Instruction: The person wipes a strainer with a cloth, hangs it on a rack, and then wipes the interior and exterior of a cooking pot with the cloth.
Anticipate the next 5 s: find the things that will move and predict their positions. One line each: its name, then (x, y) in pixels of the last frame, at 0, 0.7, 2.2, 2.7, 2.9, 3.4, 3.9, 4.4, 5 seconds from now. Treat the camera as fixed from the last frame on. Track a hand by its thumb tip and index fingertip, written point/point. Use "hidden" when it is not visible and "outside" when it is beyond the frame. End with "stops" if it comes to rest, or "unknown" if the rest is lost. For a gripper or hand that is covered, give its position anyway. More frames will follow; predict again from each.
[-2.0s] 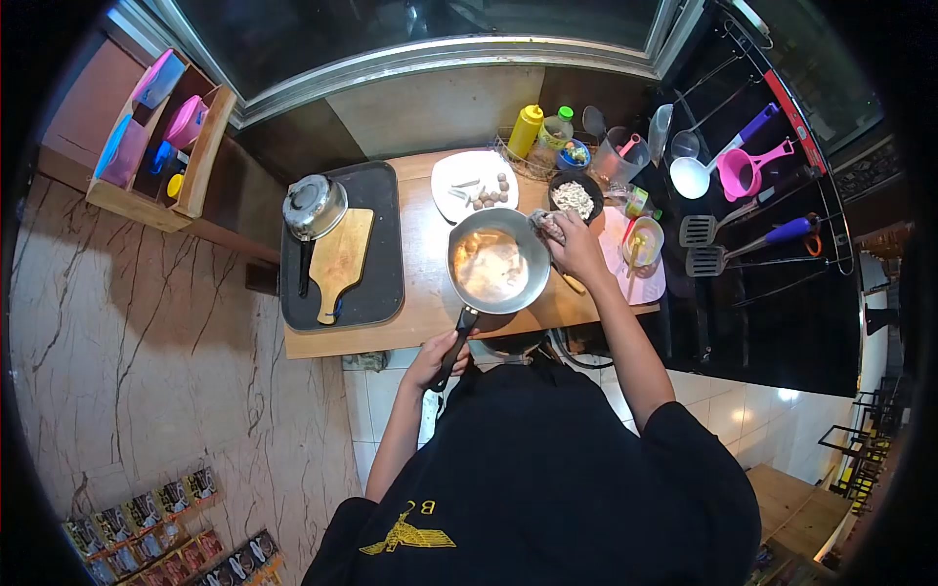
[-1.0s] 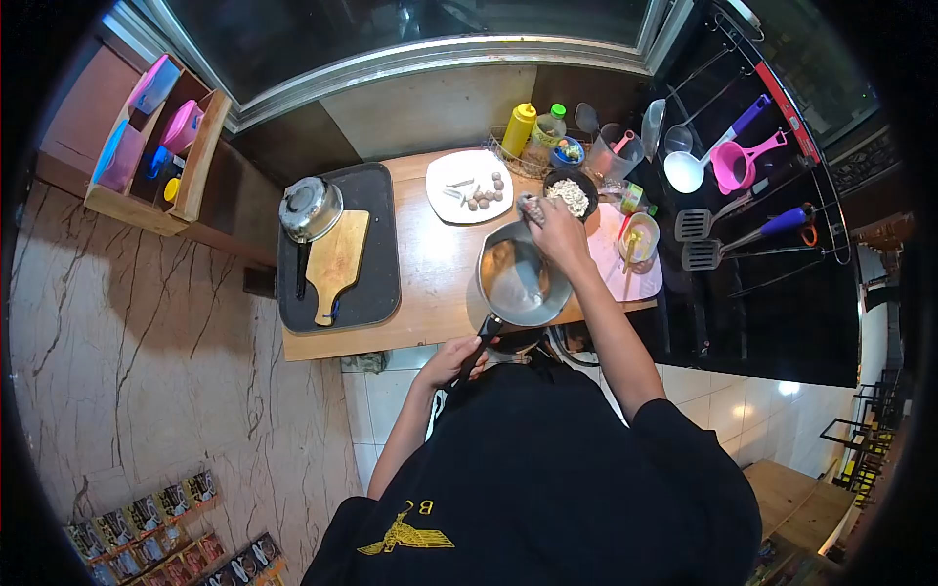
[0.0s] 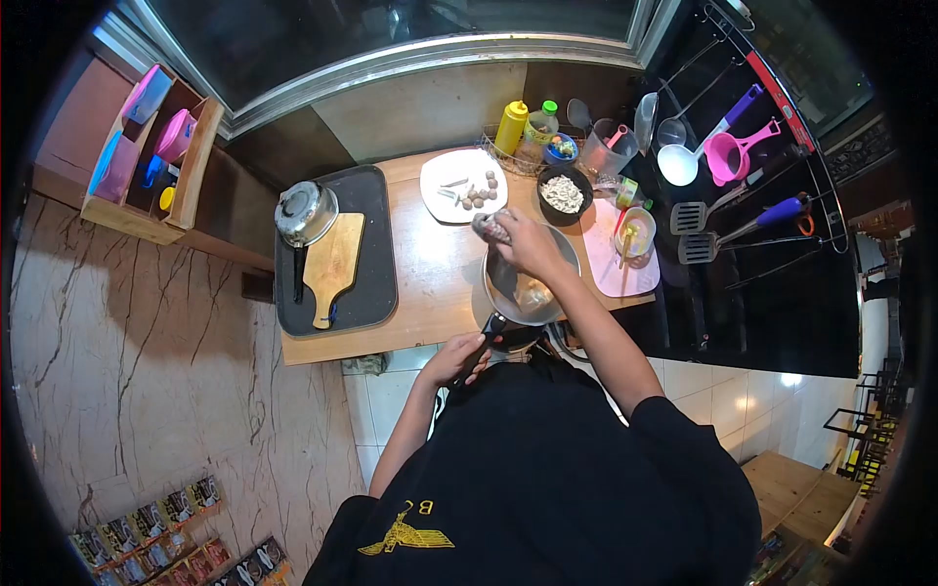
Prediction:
large steel saucepan with black handle: (531, 278) (530, 275) (515, 255) (516, 259) (518, 260) (515, 259) (514, 269) stops
checked grey-brown cloth: (490, 229) (479, 257) (470, 282) (498, 269) (500, 281) (489, 278) (518, 286) (496, 268) (496, 252)
right hand: (500, 244)/(500, 221) (496, 267)/(485, 245) (486, 298)/(469, 276) (500, 279)/(500, 265) (502, 290)/(500, 276) (486, 289)/(494, 281) (526, 292)/(531, 281) (505, 280)/(504, 266) (508, 264)/(502, 243)

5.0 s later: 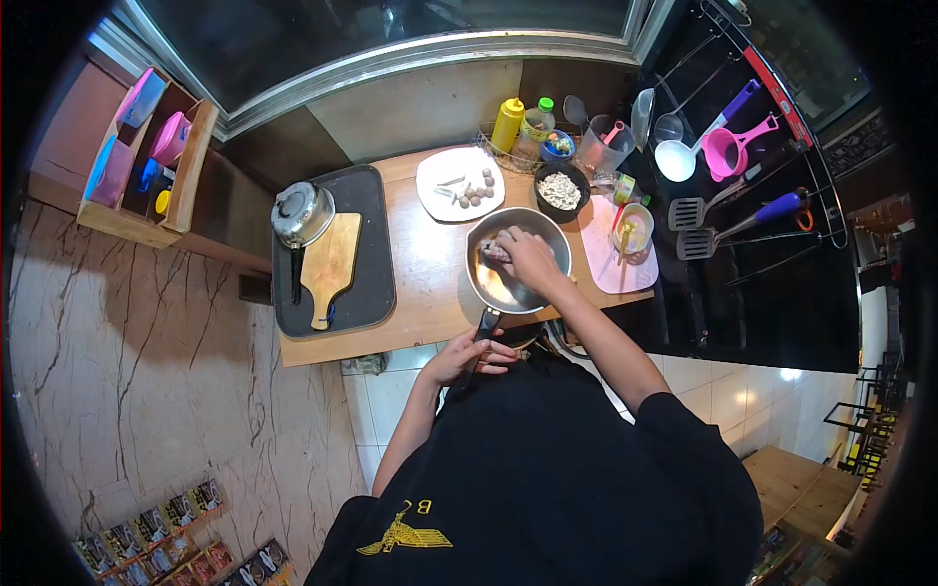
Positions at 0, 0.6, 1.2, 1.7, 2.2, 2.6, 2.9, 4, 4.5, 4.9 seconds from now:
checked grey-brown cloth: (494, 251) (496, 244) (494, 287) (492, 244) (478, 280) (499, 230) (507, 246) (484, 277) (493, 249) (487, 270)
right hand: (505, 262)/(499, 241) (502, 258)/(503, 244) (502, 298)/(496, 284) (507, 257)/(499, 239) (482, 288)/(479, 275) (503, 241)/(503, 230) (517, 254)/(520, 245) (493, 289)/(485, 275) (510, 249)/(495, 236) (497, 279)/(485, 264)

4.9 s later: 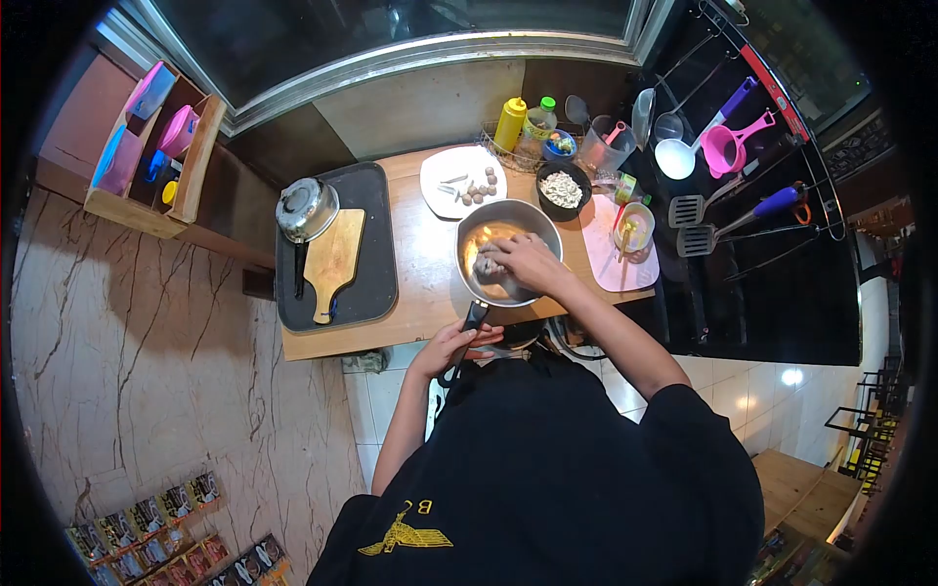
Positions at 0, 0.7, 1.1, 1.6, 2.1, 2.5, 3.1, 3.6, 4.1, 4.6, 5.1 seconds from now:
large steel saucepan with black handle: (507, 256) (506, 255) (462, 246) (465, 241) (459, 237) (463, 235) (479, 233) (464, 227) (417, 227) (415, 221) (455, 225)
checked grey-brown cloth: (488, 264) (493, 266) (493, 267) (486, 268) (479, 265) (476, 267) (460, 282) (459, 284) (463, 298) (465, 352) (470, 279)
left hand: (475, 330)/(489, 326) (481, 332)/(492, 329) (465, 309)/(462, 316) (465, 308)/(456, 319) (451, 296)/(451, 310) (460, 297)/(455, 314) (477, 310)/(481, 303) (472, 309)/(472, 292) (449, 283)/(453, 277) (453, 280)/(456, 285) (456, 294)/(469, 291)
right hand: (498, 272)/(486, 258) (503, 274)/(496, 263) (508, 278)/(499, 269) (500, 280)/(491, 269) (494, 275)/(485, 262) (492, 278)/(486, 266) (470, 293)/(460, 275) (471, 295)/(468, 281) (471, 313)/(465, 293) (483, 358)/(467, 349) (488, 296)/(472, 270)

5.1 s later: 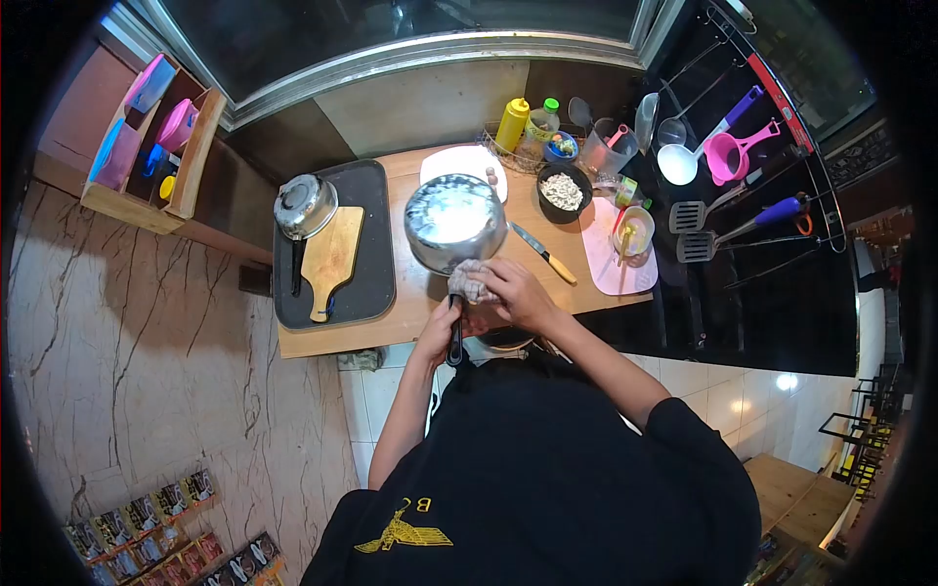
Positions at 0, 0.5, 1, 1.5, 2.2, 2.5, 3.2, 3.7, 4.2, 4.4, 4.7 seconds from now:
large steel saucepan with black handle: (456, 226) (462, 239) (463, 242) (463, 244) (458, 244) (464, 241) (476, 240) (502, 246) (525, 273) (523, 273) (516, 269)
checked grey-brown cloth: (471, 281) (489, 250) (481, 265) (517, 228) (507, 247) (525, 233) (457, 287) (432, 280) (493, 218) (528, 203) (549, 209)
left hand: (456, 296)/(468, 293) (479, 310)/(483, 312) (477, 316)/(483, 304) (476, 327)/(481, 309) (476, 320)/(482, 309) (478, 322)/(481, 304) (487, 324)/(488, 303) (500, 329)/(499, 306) (496, 358)/(504, 337) (490, 363)/(502, 339) (485, 361)/(498, 339)
right hand: (488, 299)/(473, 272) (499, 272)/(487, 244) (494, 284)/(485, 256) (524, 245)/(522, 219) (512, 261)/(508, 238) (525, 236)/(527, 221) (468, 293)/(457, 281) (437, 279)/(442, 273) (468, 223)/(481, 214) (501, 199)/(509, 198) (532, 199)/(527, 197)

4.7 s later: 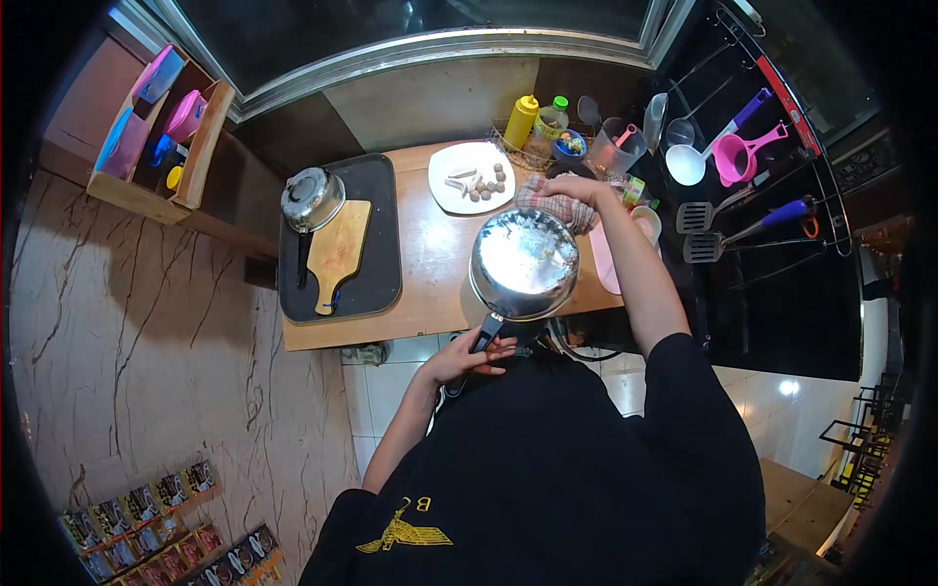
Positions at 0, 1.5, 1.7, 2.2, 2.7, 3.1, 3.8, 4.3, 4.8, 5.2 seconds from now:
large steel saucepan with black handle: (523, 265) (482, 233) (486, 236) (488, 244) (495, 251) (501, 253) (505, 256) (515, 259) (510, 258) (499, 254)
checked grey-brown cloth: (557, 207) (541, 224) (542, 210) (522, 224) (506, 235) (499, 226) (473, 233) (487, 214) (516, 192) (510, 219)
left hand: (491, 357)/(503, 334) (476, 326)/(481, 307) (479, 329)/(483, 311) (482, 327)/(483, 317) (485, 334)/(492, 316) (491, 333)/(496, 319) (490, 338)/(500, 312) (494, 343)/(505, 316) (488, 344)/(498, 321) (486, 336)/(494, 317)
right hand: (540, 195)/(536, 194) (542, 232)/(545, 209) (547, 226)/(544, 203) (530, 240)/(526, 220) (513, 249)/(507, 231) (505, 240)/(499, 225) (485, 243)/(479, 228) (494, 222)/(492, 210) (525, 199)/(522, 185) (516, 228)/(511, 211)

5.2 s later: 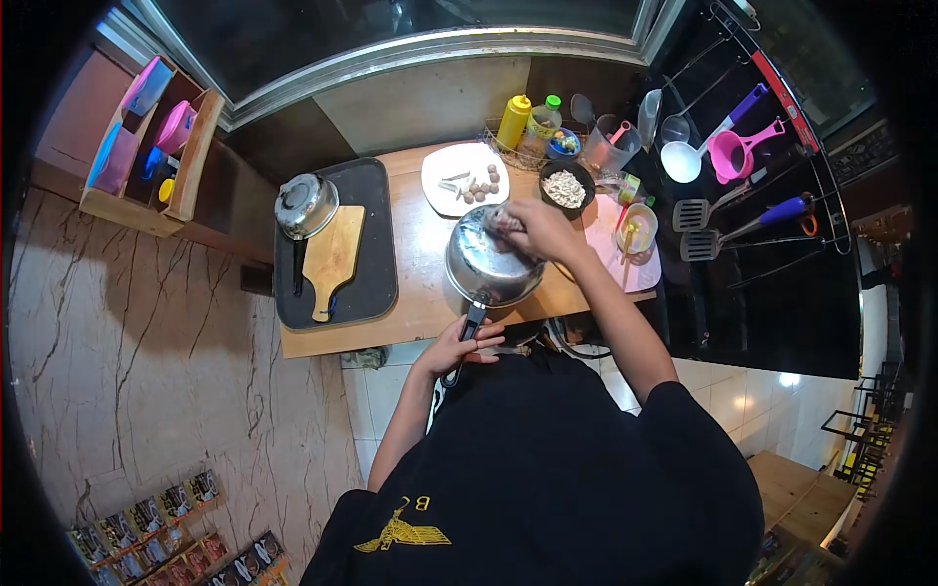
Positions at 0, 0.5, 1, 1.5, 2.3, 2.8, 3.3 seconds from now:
large steel saucepan with black handle: (494, 258) (498, 257) (484, 254) (484, 255) (457, 253) (459, 250) (467, 245)
checked grey-brown cloth: (504, 223) (523, 207) (494, 245) (504, 225) (531, 243) (514, 260) (512, 262)
left hand: (483, 341)/(490, 321) (483, 340)/(490, 322) (479, 334)/(483, 318) (478, 334)/(483, 318) (462, 335)/(466, 320) (461, 320)/(468, 321) (459, 304)/(475, 323)
right hand: (510, 232)/(505, 215) (529, 215)/(527, 201) (500, 259)/(498, 243) (512, 240)/(505, 217) (527, 245)/(534, 229) (508, 271)/(506, 250) (465, 307)/(451, 282)

